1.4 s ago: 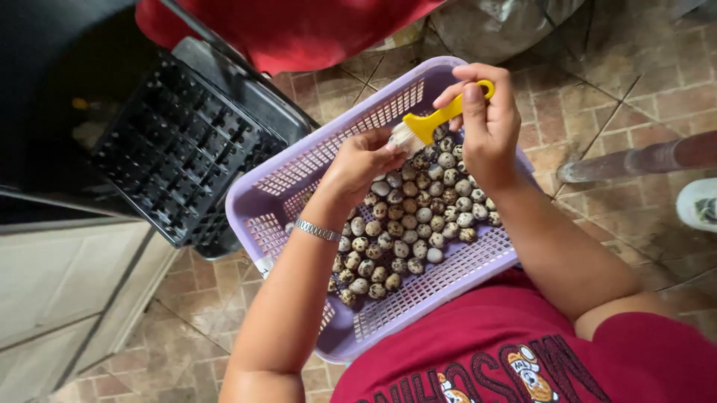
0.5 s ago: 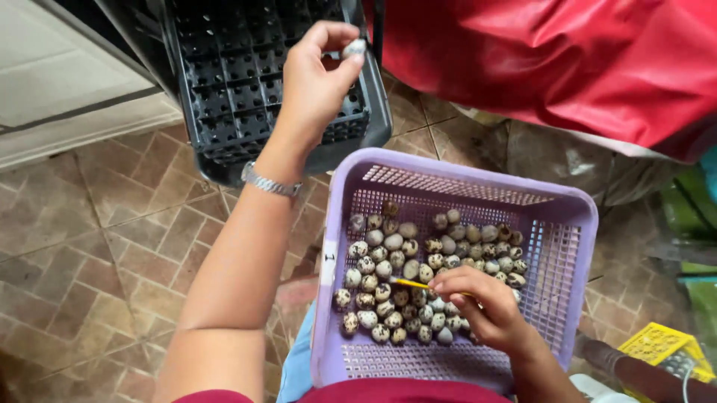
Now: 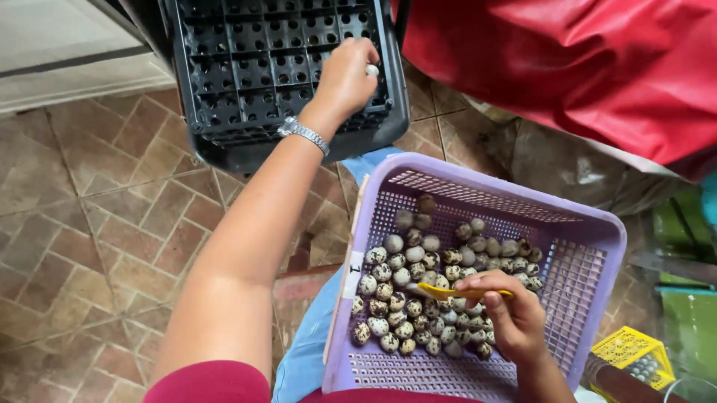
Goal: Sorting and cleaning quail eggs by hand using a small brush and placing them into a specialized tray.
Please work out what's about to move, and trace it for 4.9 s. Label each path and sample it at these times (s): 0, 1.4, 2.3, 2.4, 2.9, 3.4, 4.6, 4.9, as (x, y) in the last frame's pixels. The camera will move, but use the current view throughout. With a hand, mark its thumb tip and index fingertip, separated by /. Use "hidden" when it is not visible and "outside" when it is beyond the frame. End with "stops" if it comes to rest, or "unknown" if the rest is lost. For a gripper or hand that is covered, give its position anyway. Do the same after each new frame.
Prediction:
small yellow brush: (454, 292) (445, 295) (596, 252) (602, 252) (593, 266) (578, 263) (575, 262) (561, 263)
speckled quail egg: (371, 72) hidden (387, 103) (387, 103) (387, 103) hidden hidden hidden
right hand: (489, 297)/(473, 286) (477, 295)/(461, 291) (651, 236)/(625, 234) (650, 238)/(627, 233) (638, 256)/(617, 242) (623, 254)/(609, 241) (650, 259)/(631, 252) (633, 260)/(617, 256)

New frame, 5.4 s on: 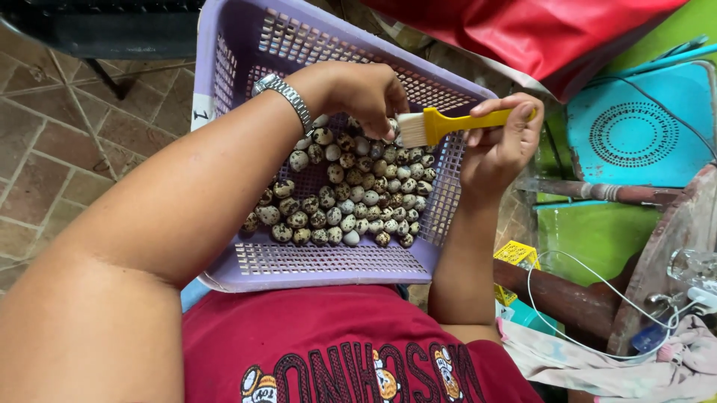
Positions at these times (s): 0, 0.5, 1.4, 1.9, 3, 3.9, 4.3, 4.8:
small yellow brush: (457, 123) (446, 117) (455, 127) (477, 125) (473, 132) (467, 132) (473, 115) (459, 126)
speckled quail egg: (392, 127) (390, 123) (395, 123) (401, 121) (402, 122) (407, 121) (399, 118) (397, 120)
left hand: (388, 141)/(405, 124) (383, 140)/(405, 128) (394, 135)/(403, 125) (397, 131)/(411, 129) (398, 134)/(419, 117) (414, 127)/(424, 119) (397, 136)/(409, 124) (390, 140)/(404, 123)
right hand: (528, 106)/(505, 109) (514, 103)/(496, 106) (525, 103)/(500, 105) (551, 108)/(526, 107) (543, 104)/(513, 106) (541, 104)/(511, 105) (550, 108)/(523, 105) (536, 106)/(506, 108)

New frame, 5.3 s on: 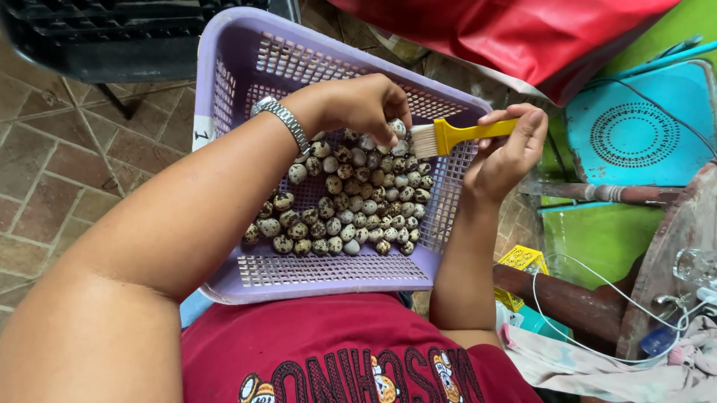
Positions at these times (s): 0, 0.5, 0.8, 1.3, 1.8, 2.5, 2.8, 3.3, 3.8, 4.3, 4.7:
small yellow brush: (467, 133) (449, 135) (452, 128) (458, 144) (452, 141) (456, 145) (456, 147) (439, 147) (427, 152) stops
speckled quail egg: (397, 129) (396, 136) (394, 133) (394, 133) (391, 134) (391, 132) (392, 132) (389, 131) (412, 128) outside outside
purple plastic basket: (342, 163) (342, 163) (342, 163) (342, 163) (342, 163) (342, 163) (342, 163) (342, 163) (347, 178) (349, 186) (351, 191)
left hand: (395, 145)/(407, 133) (390, 151)/(410, 134) (390, 151)/(406, 136) (391, 147)/(405, 136) (392, 140)/(402, 134) (394, 135)/(404, 138) (394, 133)/(404, 137) (390, 135)/(400, 136) (418, 137)/(424, 131) outside outside
right hand: (539, 114)/(511, 113) (517, 111)/(490, 115) (525, 114)/(500, 116) (530, 113)/(497, 113) (527, 115)/(498, 113) (524, 111)/(493, 110) (524, 110)/(493, 110) (477, 104)/(467, 87) (447, 104)/(454, 77) (457, 97)/(450, 87) (456, 100)/(449, 91)

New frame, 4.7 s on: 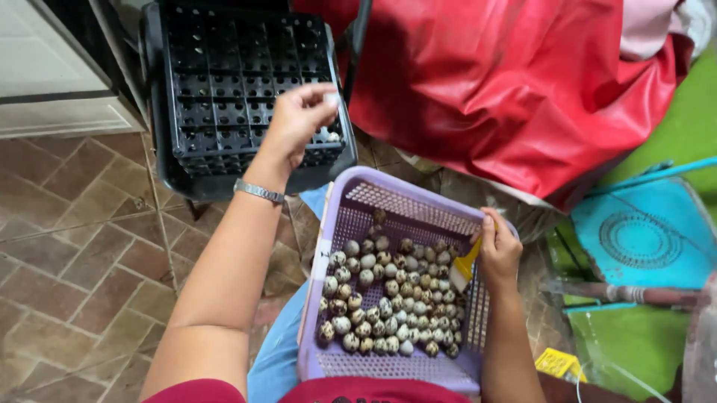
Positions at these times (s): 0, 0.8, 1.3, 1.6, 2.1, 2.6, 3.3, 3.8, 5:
small yellow brush: (470, 257) (471, 257) (472, 256) (471, 255) (472, 256) (483, 272) (502, 297) (488, 343) hidden
speckled quail egg: (330, 101) hidden hidden (334, 128) stops
purple plastic basket: (406, 289) (409, 292) (411, 293) (410, 292) (408, 286) (404, 271) (410, 280) stops
left hand: (338, 102)/(339, 88) (330, 130)/(331, 125) (330, 131)/(332, 129) (334, 132)/(335, 129) (323, 119)/(334, 111) (591, 331)/(583, 338) (446, 241)/(445, 233) (441, 240)/(442, 244) (516, 363)/(561, 362)
right hand: (489, 218)/(481, 210) (494, 218)/(485, 212) (495, 217)/(485, 211) (496, 216)/(486, 211) (493, 214)/(482, 208) (488, 213)/(480, 209) (497, 314)/(490, 308) (501, 395)/(493, 373) (562, 296)/(529, 268)

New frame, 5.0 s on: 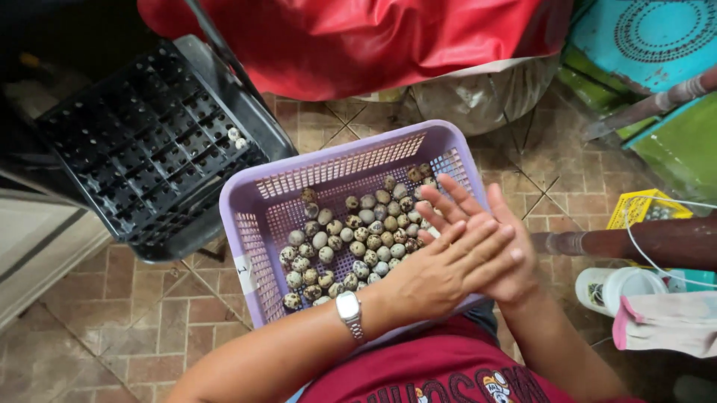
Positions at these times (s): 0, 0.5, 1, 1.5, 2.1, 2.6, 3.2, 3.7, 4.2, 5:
small yellow brush: hidden hidden (467, 258) (467, 258) (462, 252) (466, 231) (412, 143) (413, 157) (408, 154) (415, 173)
left hand: (474, 276)/(516, 255) (463, 257)/(480, 226) (449, 291)/(492, 246) (462, 295)/(508, 280) (377, 191)/(390, 187) (368, 177)/(357, 184) (354, 187)/(357, 184) (344, 202)/(349, 205) (361, 200)/(355, 200) (374, 192)/(382, 185)
right hand: (495, 185)/(438, 180) (455, 218)/(432, 210) (428, 286)/(421, 264) (441, 269)/(414, 315) (476, 276)/(472, 250) (500, 258)/(490, 240) (437, 133)/(443, 136) (445, 144)/(442, 159) stops

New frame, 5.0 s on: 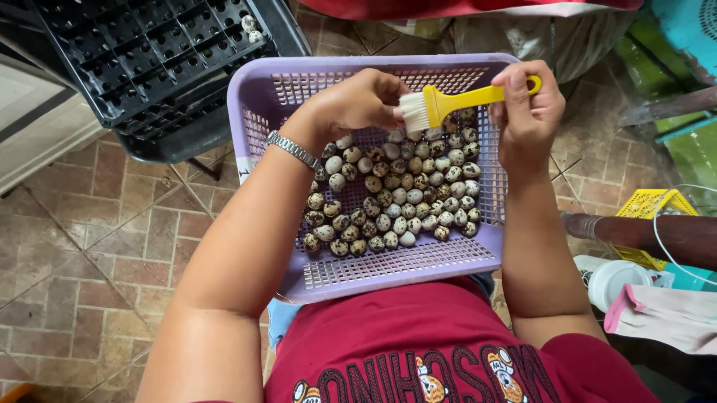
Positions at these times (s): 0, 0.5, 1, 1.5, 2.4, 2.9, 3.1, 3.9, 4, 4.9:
small yellow brush: (460, 101) (465, 97) (472, 95) (475, 88) (472, 98) (471, 96) (483, 88) (465, 105) (472, 101) (481, 118)
right hand: (513, 73)/(499, 86) (516, 72)/(500, 83) (533, 69)/(515, 80) (526, 69)/(509, 78) (543, 66)/(513, 76) (533, 68)/(507, 78) (541, 62)/(516, 72) (534, 70)/(504, 86) (541, 68)/(509, 83) (554, 69)/(516, 67)

